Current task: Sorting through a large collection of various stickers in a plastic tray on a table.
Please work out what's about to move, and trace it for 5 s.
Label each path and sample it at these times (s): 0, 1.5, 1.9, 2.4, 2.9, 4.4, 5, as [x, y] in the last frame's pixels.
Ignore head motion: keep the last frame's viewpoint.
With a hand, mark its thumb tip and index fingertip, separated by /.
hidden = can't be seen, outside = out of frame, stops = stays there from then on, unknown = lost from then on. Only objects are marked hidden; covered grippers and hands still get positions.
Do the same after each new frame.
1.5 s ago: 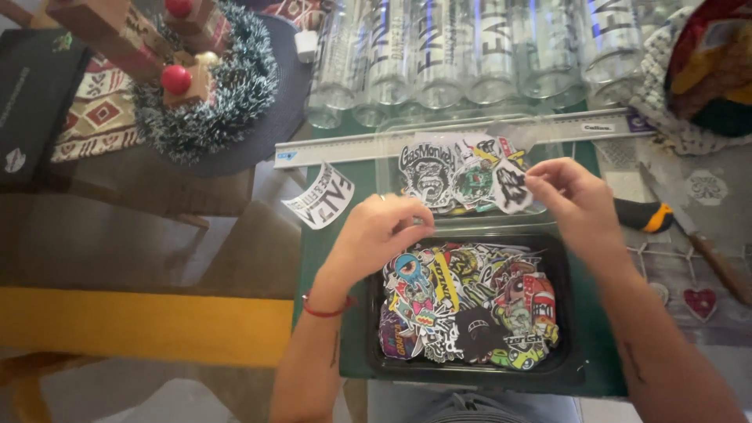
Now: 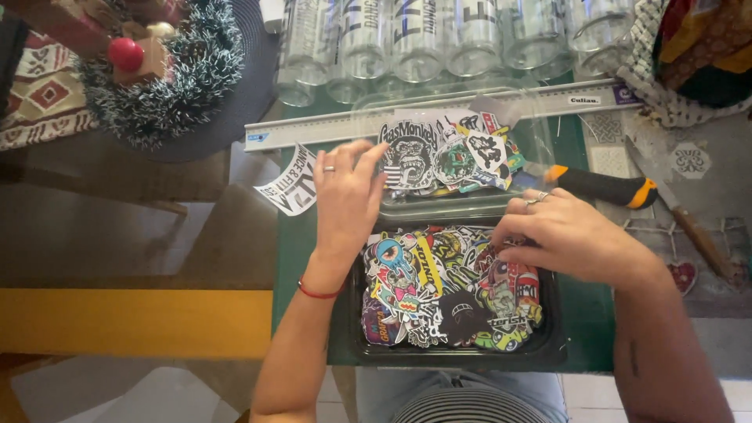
big-eyed Powerpuff girl sticker: [503, 282] [432, 187] [397, 162] stops
brown cartoon sticker: hidden hidden [498, 247] [480, 243] [458, 216] [493, 175] [493, 175]
red and white Braking sticker: hidden hidden hidden [500, 255] [500, 255] [493, 167] [492, 153]
left hand: [381, 173]/[384, 146] [404, 192]/[406, 187] [384, 177]/[372, 152] [406, 179]/[396, 148] [443, 219]/[446, 206] [418, 194]/[425, 185] [419, 194]/[426, 183]
right hand: [499, 258]/[502, 250] [482, 210]/[480, 201] [483, 266]/[485, 238] [490, 221]/[497, 223] [477, 210]/[474, 199] [494, 230]/[493, 223] [497, 164]/[505, 159]

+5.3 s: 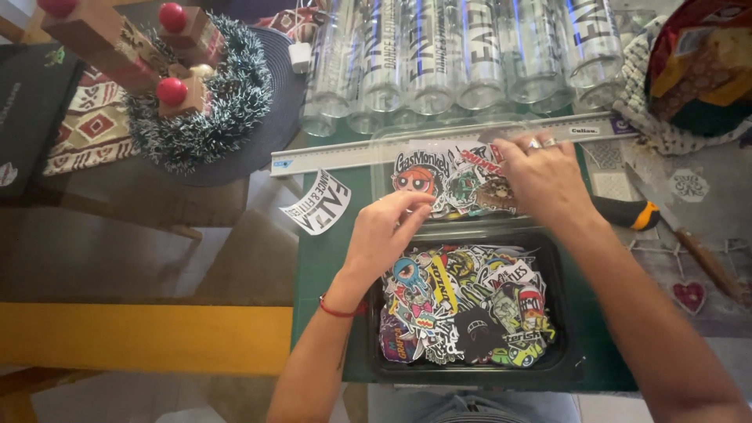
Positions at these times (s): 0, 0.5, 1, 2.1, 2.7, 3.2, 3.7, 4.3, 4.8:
white and pale green illustrated sticker: hidden hidden hidden [489, 202] [488, 186] [484, 182] [475, 179] stops
black and yellow VR46 cartoon sticker: [462, 263] hidden hidden [470, 234] [450, 226] [442, 212] [438, 205] [449, 213] [480, 184]
Powerpuff girl sticker with red bow: hidden hidden hidden [451, 205] [432, 201] [416, 182] [409, 183] [420, 202] [409, 191]
left hand: [429, 211]/[434, 202] [431, 209]/[435, 201] [432, 209]/[434, 201] [448, 228]/[446, 197] [438, 225]/[437, 206] [428, 210]/[425, 193] [421, 202]/[417, 185] [436, 214]/[433, 197] [409, 199]/[412, 190]
right hand: [501, 166]/[496, 149] [463, 264]/[478, 250] [460, 259]/[466, 248] [478, 224]/[476, 188] [505, 192]/[507, 177] [508, 182]/[502, 170] [485, 202]/[495, 202] [467, 225]/[475, 214] [509, 181]/[500, 175]

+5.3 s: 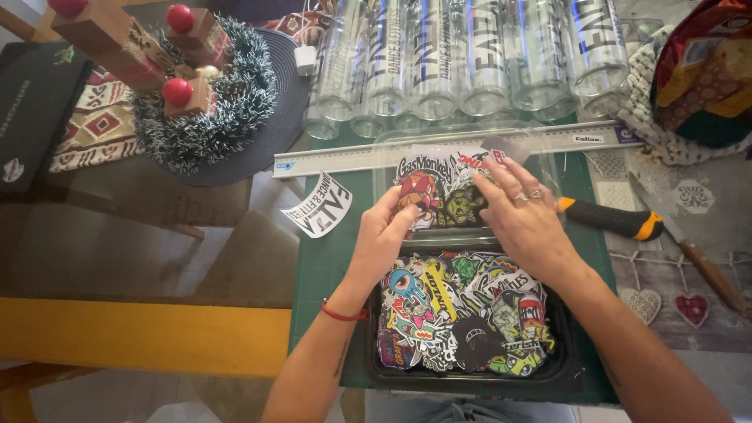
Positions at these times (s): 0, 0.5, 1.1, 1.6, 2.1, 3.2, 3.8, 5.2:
Powerpuff girl sticker with red bow: [416, 196] [456, 201] [460, 193] stops
white Beatles lettering sticker: [504, 283] [504, 283] hidden hidden [503, 285] [499, 261] [538, 216] [470, 214]
green and black cartoon sticker: hidden hidden hidden hidden hidden hidden [516, 246] [458, 246]
bunch of assorted stickers: hidden hidden hidden hidden hidden [499, 287] [496, 239] [446, 247]
left hand: [414, 207]/[423, 195] [433, 214]/[435, 186] [422, 208]/[424, 192] [422, 210]/[426, 193] [424, 213]/[430, 198] [425, 212]/[432, 199] [432, 218]/[437, 204] [445, 256]/[453, 236]
right hand: [485, 210]/[474, 177] [484, 217]/[466, 204] [495, 297]/[488, 270] [496, 280]/[491, 274] [503, 306]/[491, 273] [503, 268]/[496, 257] [535, 224]/[528, 206] [488, 213]/[487, 213]

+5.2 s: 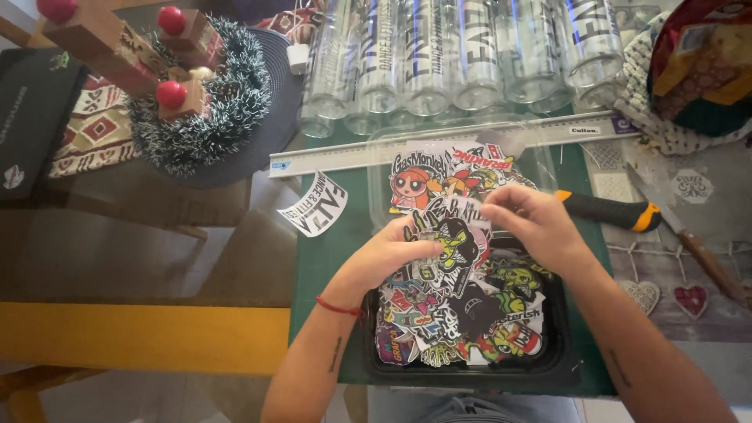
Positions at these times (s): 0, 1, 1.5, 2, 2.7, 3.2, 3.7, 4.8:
white Beatles lettering sticker: [464, 211] [475, 185] [475, 185] [475, 185] [475, 185] hidden hidden hidden
green and black cartoon sticker: [452, 243] [453, 214] [458, 218] [482, 192] [486, 166] stops
small grey sticker: hidden hidden hidden [438, 231] [434, 225] [448, 228] [451, 226] [498, 193]
bunch of assorted stickers: [442, 244] [438, 235] [445, 239] [450, 240] [447, 236] [448, 232] [439, 236] [435, 221]
left hand: [441, 253]/[449, 233] [440, 230]/[449, 211] [442, 240]/[449, 213] [447, 244]/[453, 218] [438, 246]/[442, 217] [433, 248]/[436, 219] [447, 249]/[452, 221] [439, 248]/[440, 218]
right hand: [483, 209]/[483, 209] [459, 232]/[463, 198] [477, 210]/[485, 199] [511, 188]/[517, 184] [504, 194]/[500, 181] [460, 236]/[469, 186] [464, 234]/[444, 232] [520, 186]/[512, 177]

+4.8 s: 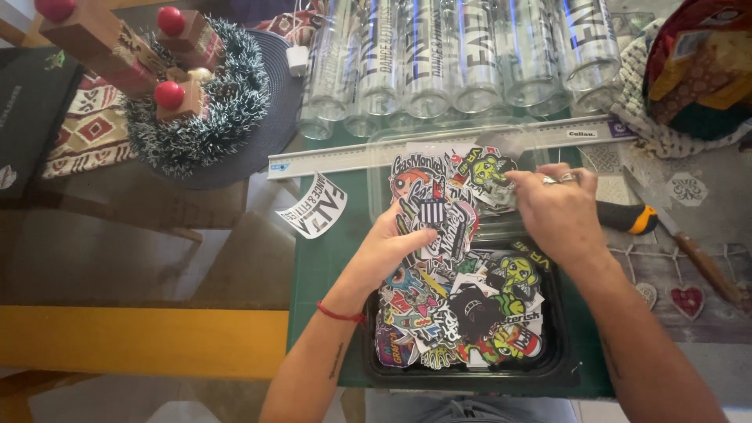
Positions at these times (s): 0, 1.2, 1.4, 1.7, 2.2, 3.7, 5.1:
striped black and white sticker: [432, 215] [457, 234] [460, 229] [469, 225] [518, 190] hidden hidden
narrow red lettering sticker: hidden hidden hidden hidden [435, 214] [466, 248] hidden
white ghost sticker: hidden hidden hidden hidden [453, 216] [479, 250] [444, 207]
square orange animal sticker: hidden hidden hidden hidden hidden [463, 275] [442, 234]
bunch of assorted stickers: [437, 223] [442, 234] [441, 232] [445, 234] [430, 214] [446, 242] [423, 206]
left hand: [441, 250]/[441, 221] [443, 240]/[442, 214] [441, 240]/[440, 215] [445, 246]/[446, 221] [434, 225]/[430, 199] [450, 253]/[455, 218] [416, 228]/[411, 197]
right hand: [520, 189]/[512, 180] [474, 230]/[479, 207] [466, 241]/[472, 209] [476, 228]/[484, 218] [529, 183]/[536, 168] [488, 215]/[488, 209] [453, 219]/[466, 190]

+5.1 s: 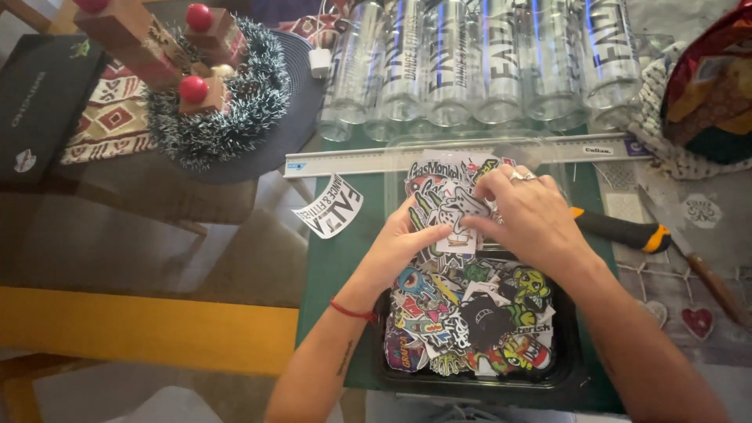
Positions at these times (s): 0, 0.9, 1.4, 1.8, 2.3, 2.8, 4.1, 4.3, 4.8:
white ghost sticker: [461, 214] [500, 200] hidden hidden hidden hidden hidden hidden hidden
square orange animal sticker: [457, 240] [441, 217] [450, 214] [452, 214] [462, 208] [471, 209] [460, 211] stops
bunch of assorted stickers: [439, 211] [432, 206] [435, 206] [435, 205] [437, 205] [414, 194] [418, 195] [409, 190] [411, 189]
left hand: [432, 233]/[428, 202] [435, 218]/[425, 182] [441, 212]/[437, 185] [427, 213]/[425, 192] [423, 213]/[420, 197] [387, 204]/[384, 190] [399, 202]/[393, 184] [387, 200]/[383, 186] [390, 200]/[385, 182]
right hand: [469, 225]/[483, 198] [485, 193]/[487, 181] [459, 226]/[465, 191] [460, 227]/[467, 195] [470, 206]/[478, 197] [486, 203]/[476, 188] [502, 206]/[496, 182] [509, 199]/[503, 187] [533, 179]/[538, 174]

